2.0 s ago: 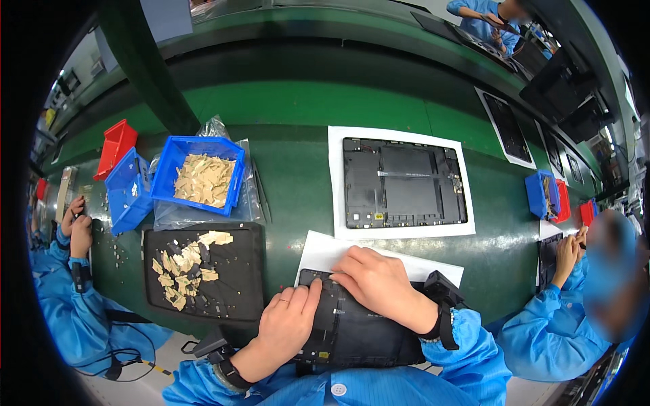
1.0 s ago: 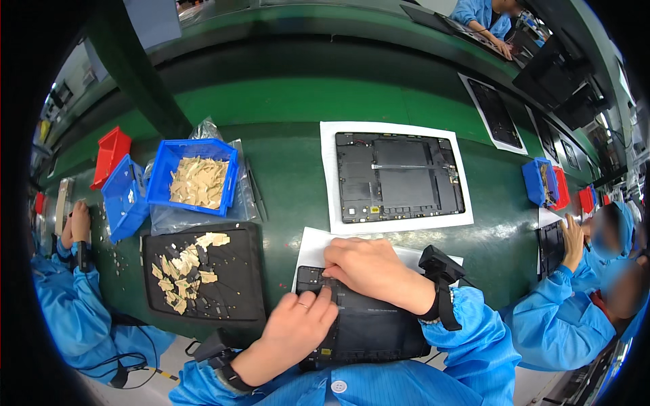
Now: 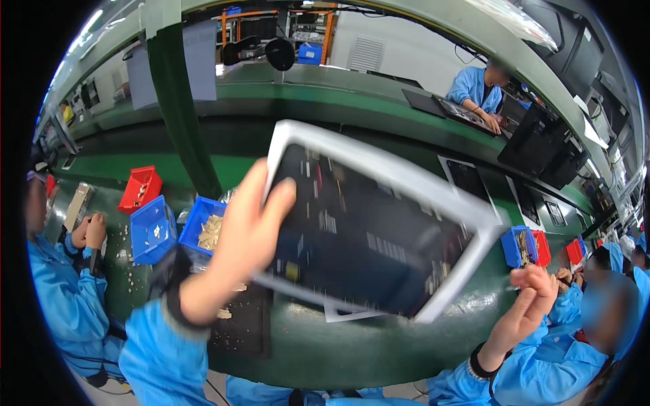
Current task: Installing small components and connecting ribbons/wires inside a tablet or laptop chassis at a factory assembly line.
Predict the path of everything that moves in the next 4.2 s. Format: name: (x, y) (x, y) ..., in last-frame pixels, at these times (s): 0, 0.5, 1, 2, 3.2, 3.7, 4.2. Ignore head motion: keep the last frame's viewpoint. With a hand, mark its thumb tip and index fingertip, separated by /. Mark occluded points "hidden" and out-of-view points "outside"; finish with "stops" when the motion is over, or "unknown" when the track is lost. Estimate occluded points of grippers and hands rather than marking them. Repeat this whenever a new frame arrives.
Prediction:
black tablet chassis with white foam sheet: (364, 231) (280, 162) stops
black tablet chassis with white foam sheet: (467, 181) (467, 181) (451, 184) (409, 284) (353, 343) stops
left hand: (293, 185)/(297, 175) (272, 126)/(264, 107) (329, 380)/(343, 362) (389, 334)/(374, 305) (268, 336)/(269, 330) (225, 324)/(219, 318) (167, 289)/(172, 291)
right hand: (526, 289)/(528, 276) (462, 267)/(461, 267) (474, 210)/(478, 211) (403, 341)/(403, 323) (357, 310)/(362, 303) (340, 338)/(343, 334) (296, 361)/(300, 357)

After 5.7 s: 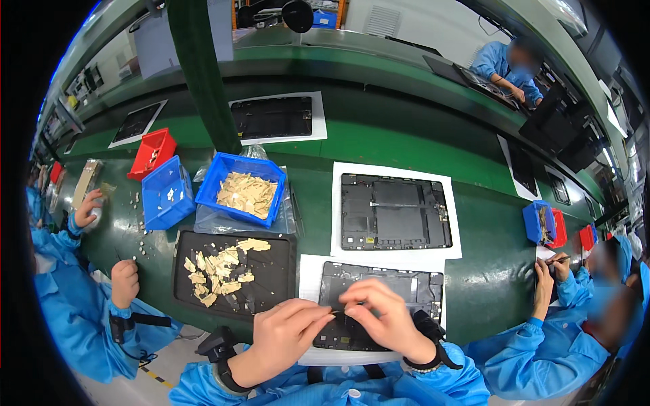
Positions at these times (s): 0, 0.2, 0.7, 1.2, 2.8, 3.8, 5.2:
small amber and black adhesive flex strip: (333, 313) (333, 306) (337, 301) (353, 266) (262, 278) (371, 321) (349, 273)
left hand: (332, 325)/(329, 319) (322, 314)/(321, 305) (328, 311)/(329, 301) (230, 214)/(229, 212) (255, 282)/(255, 271) (360, 332)/(353, 302) (327, 295)/(333, 281)
right hand: (340, 316)/(340, 309) (343, 314)/(341, 304) (339, 311)/(340, 304) (365, 278)/(368, 273) (323, 308)/(323, 305) (382, 322)/(381, 319) (360, 273)/(365, 276)

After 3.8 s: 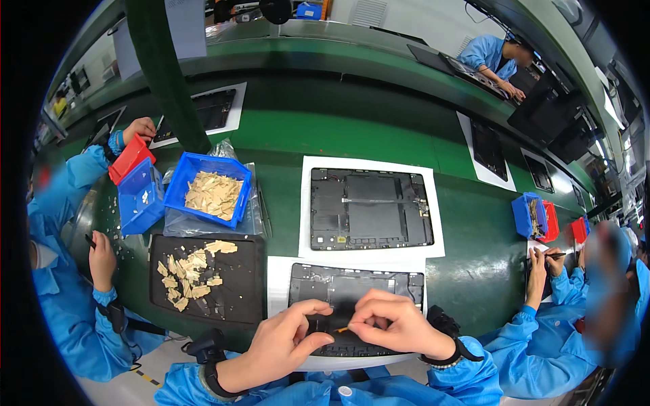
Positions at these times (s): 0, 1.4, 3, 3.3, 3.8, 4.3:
small amber and black adhesive flex strip: (341, 329) (320, 275) stops
left hand: (330, 340)/(322, 308) (297, 299)/(303, 284) (300, 299)/(304, 283) (302, 298)/(305, 284) (301, 298)/(305, 284) (300, 299)/(312, 281)
right hand: (353, 330)/(352, 326) (332, 275)/(337, 278) stops

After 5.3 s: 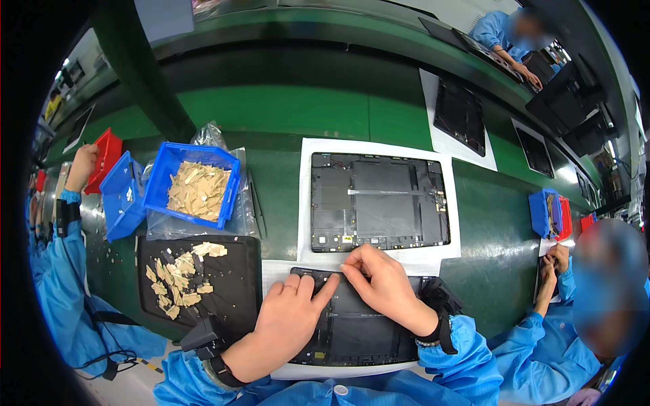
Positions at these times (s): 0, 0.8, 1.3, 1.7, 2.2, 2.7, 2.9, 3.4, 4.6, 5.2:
black tablet chassis with white foam sheet: (357, 321) (357, 321) (357, 321) (357, 321) (351, 331) (296, 37) (280, 43) (220, 84) stops
black tablet chassis with white foam sheet: (459, 115) (459, 115) (459, 115) (459, 115) (459, 115) (459, 115) (459, 115) (410, 103) (358, 320) (361, 328)
left hand: (310, 305)/(331, 279) (298, 307)/(303, 287) (315, 309)/(312, 303) (293, 291)/(295, 276) (278, 322)/(249, 309) (200, 2)/outside (213, 34)/(189, 5) (310, 373)/(319, 356) (295, 352)/(287, 319) (332, 289)/(326, 285)
right hand: (346, 269)/(354, 264) (326, 273)/(329, 269) (323, 275)/(329, 269) (321, 274)/(329, 269) (418, 305)/(418, 244) (368, 44)/(365, 41) (326, 50)/(328, 56) (437, 121)/(441, 121) (405, 296)/(399, 267) (357, 287)/(361, 283)

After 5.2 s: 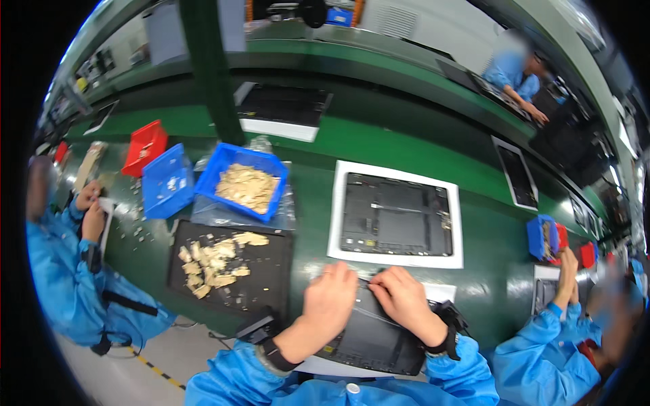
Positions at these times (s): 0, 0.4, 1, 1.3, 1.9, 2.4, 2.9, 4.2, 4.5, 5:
small amber and black adhesive flex strip: hidden hidden hidden hidden (218, 264) (265, 280) (323, 294) (324, 296) (330, 295) (322, 286)
left hand: (353, 288)/(349, 283) (286, 281)/(281, 278) (244, 254)/(239, 245) (242, 298)/(235, 282) (218, 270)/(209, 266) (327, 349)/(331, 343) (314, 300)/(314, 295) (312, 305)/(314, 296) (318, 302)/(320, 292) (305, 279)/(303, 273)
right hand: (375, 288)/(378, 284) (382, 286)/(387, 283) (380, 285)/(384, 282) (380, 285)/(385, 282) (374, 287)/(376, 282) (329, 331)/(323, 333) (343, 295)/(342, 283) (331, 307)/(330, 299) (333, 305)/(333, 298) (333, 294)/(336, 290)

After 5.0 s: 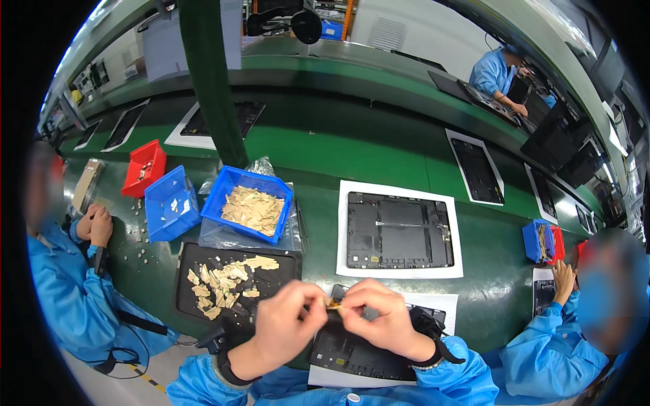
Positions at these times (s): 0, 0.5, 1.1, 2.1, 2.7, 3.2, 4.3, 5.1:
small amber and black adhesive flex strip: (333, 304) (326, 285) (312, 302) (255, 270) (349, 326) (366, 302) (356, 299) (355, 299)
left hand: (316, 299)/(314, 294) (298, 282)/(298, 268) (302, 314)/(307, 307) (250, 279)/(250, 269) (343, 330)/(342, 292) (352, 319)/(352, 312) (337, 316)/(341, 308) (337, 316)/(349, 302)
right hand: (343, 311)/(346, 307) (339, 295)/(339, 291) (327, 306)/(319, 314) (294, 212)/(297, 210) (357, 328)/(353, 318) (373, 301)/(374, 304) (366, 298)/(371, 301) (362, 303)/(368, 301)

